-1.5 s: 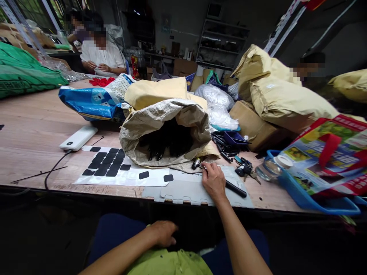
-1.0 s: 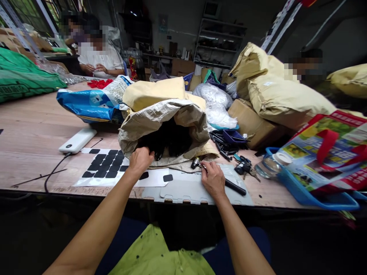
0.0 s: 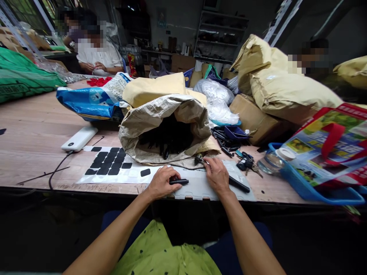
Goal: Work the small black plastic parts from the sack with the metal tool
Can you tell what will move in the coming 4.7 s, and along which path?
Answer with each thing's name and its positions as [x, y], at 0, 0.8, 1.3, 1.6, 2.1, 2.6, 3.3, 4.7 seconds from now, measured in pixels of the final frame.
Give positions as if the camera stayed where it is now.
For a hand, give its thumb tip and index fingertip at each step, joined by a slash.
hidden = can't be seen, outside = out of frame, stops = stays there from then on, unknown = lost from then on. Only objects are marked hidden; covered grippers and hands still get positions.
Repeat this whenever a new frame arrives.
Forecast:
small hammer with black handle: [222, 175] [207, 196] [218, 191] [222, 180] stops
black plastic part: [178, 182] [175, 179] [178, 181] [178, 175] [179, 174] [176, 174] [176, 174] [177, 179]
left hand: [180, 185]/[179, 180] [180, 183]/[178, 181] [179, 184]/[179, 180] [178, 174]/[179, 176] [178, 175]/[179, 173] [176, 175]/[179, 172] [176, 177]/[176, 172] [176, 179]/[177, 178]
right hand: [207, 163]/[203, 159] [190, 183]/[184, 177] [202, 176]/[196, 169] [207, 168]/[204, 163] [187, 170]/[183, 171] [186, 172]/[182, 171] [190, 170]/[184, 168] [179, 182]/[179, 179]

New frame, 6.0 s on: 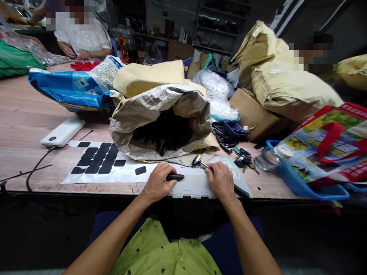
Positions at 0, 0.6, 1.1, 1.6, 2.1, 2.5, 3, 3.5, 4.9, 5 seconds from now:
small hammer with black handle: [221, 177] [213, 196] [220, 193] [221, 179] stops
black plastic part: hidden hidden hidden hidden hidden hidden hidden [171, 156] [183, 175] [183, 175]
left hand: [174, 179]/[176, 176] [176, 181]/[175, 181] [175, 179]/[175, 179] [175, 178]/[177, 176] [177, 176]/[178, 176] [177, 222]/[179, 219] [162, 153]/[171, 150] [170, 159]/[175, 156] [180, 174]/[185, 176] [180, 174]/[184, 177]
right hand: [208, 169]/[208, 168] [200, 184]/[194, 171] [208, 175]/[203, 165] [207, 168]/[202, 160] [207, 168]/[202, 160] [207, 168]/[203, 159] [207, 169]/[202, 160] [207, 169]/[204, 160] [184, 176]/[185, 180] [184, 176]/[185, 180]

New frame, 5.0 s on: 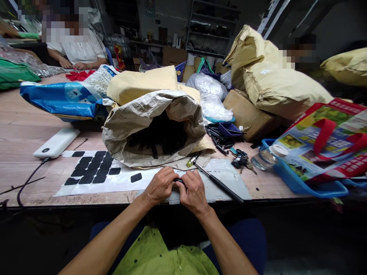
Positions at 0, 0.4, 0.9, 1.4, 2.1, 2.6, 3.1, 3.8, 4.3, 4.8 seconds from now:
small hammer with black handle: [216, 180] [216, 180] [216, 182] [213, 206] [206, 218] [219, 210] [212, 213] [216, 203] [222, 192] [222, 191]
left hand: [175, 179]/[180, 181] [177, 180]/[181, 180] [181, 185]/[181, 182] [179, 185]/[177, 183] [178, 185]/[177, 185] [177, 184]/[180, 181] [179, 182]/[179, 181] [179, 181]/[179, 181] [175, 168]/[174, 179] [175, 169]/[178, 174]
right hand: [180, 180]/[181, 185] [180, 183]/[183, 180] [207, 173]/[206, 172] [202, 192]/[197, 176] [196, 201]/[190, 182] [205, 195]/[205, 179] [200, 199]/[197, 183] [206, 188]/[202, 172] [198, 176]/[194, 165] [178, 179]/[178, 171]

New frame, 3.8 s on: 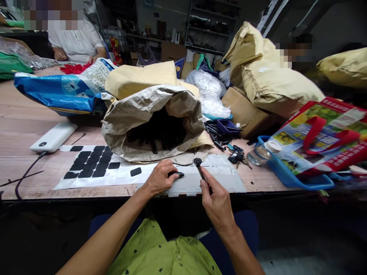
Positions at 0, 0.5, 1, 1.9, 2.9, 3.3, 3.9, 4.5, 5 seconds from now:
small hammer with black handle: [213, 195] [219, 185] [219, 184] [219, 184] [219, 184] [219, 184] [219, 184] [217, 183] [207, 187]
black plastic part: hidden hidden hidden hidden hidden hidden [159, 156] [175, 174] [174, 174]
left hand: [178, 175]/[178, 175] [174, 162]/[173, 173] [174, 163]/[177, 168] [176, 168]/[178, 171] [173, 223]/[175, 217] [185, 208]/[181, 211] [162, 159]/[158, 159] [176, 177]/[175, 172] [176, 177]/[174, 172]
right hand: [204, 181]/[200, 166] [196, 170]/[193, 159] [177, 173]/[177, 165] [177, 172]/[178, 170] [185, 168]/[183, 164] [183, 171]/[181, 166] [185, 168]/[183, 164] [210, 172]/[209, 168] [198, 177]/[197, 170]

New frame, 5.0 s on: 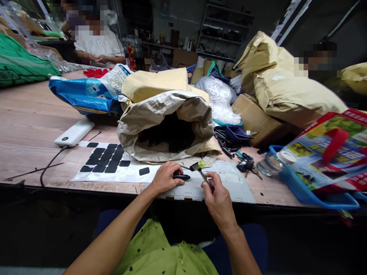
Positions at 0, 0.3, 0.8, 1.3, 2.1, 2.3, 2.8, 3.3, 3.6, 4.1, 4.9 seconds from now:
small hammer with black handle: [214, 193] [215, 197] [210, 202] [212, 204] [227, 186] stops
black plastic part: [181, 176] [182, 176] [181, 176] [180, 177] [182, 175] [183, 176] [198, 236] hidden hidden hidden hidden
left hand: [183, 180]/[181, 175] [185, 180]/[184, 175] [184, 181]/[181, 177] [182, 181]/[182, 176] [182, 175]/[183, 175] [182, 172]/[182, 176] [193, 241]/[196, 232] [181, 227]/[183, 215] [171, 170]/[173, 170] [153, 145]/[152, 140] [180, 177]/[182, 171]
right hand: [206, 183]/[204, 175] [202, 184]/[199, 173] [197, 188]/[191, 173] [199, 190]/[194, 176] [215, 174]/[210, 165] stops

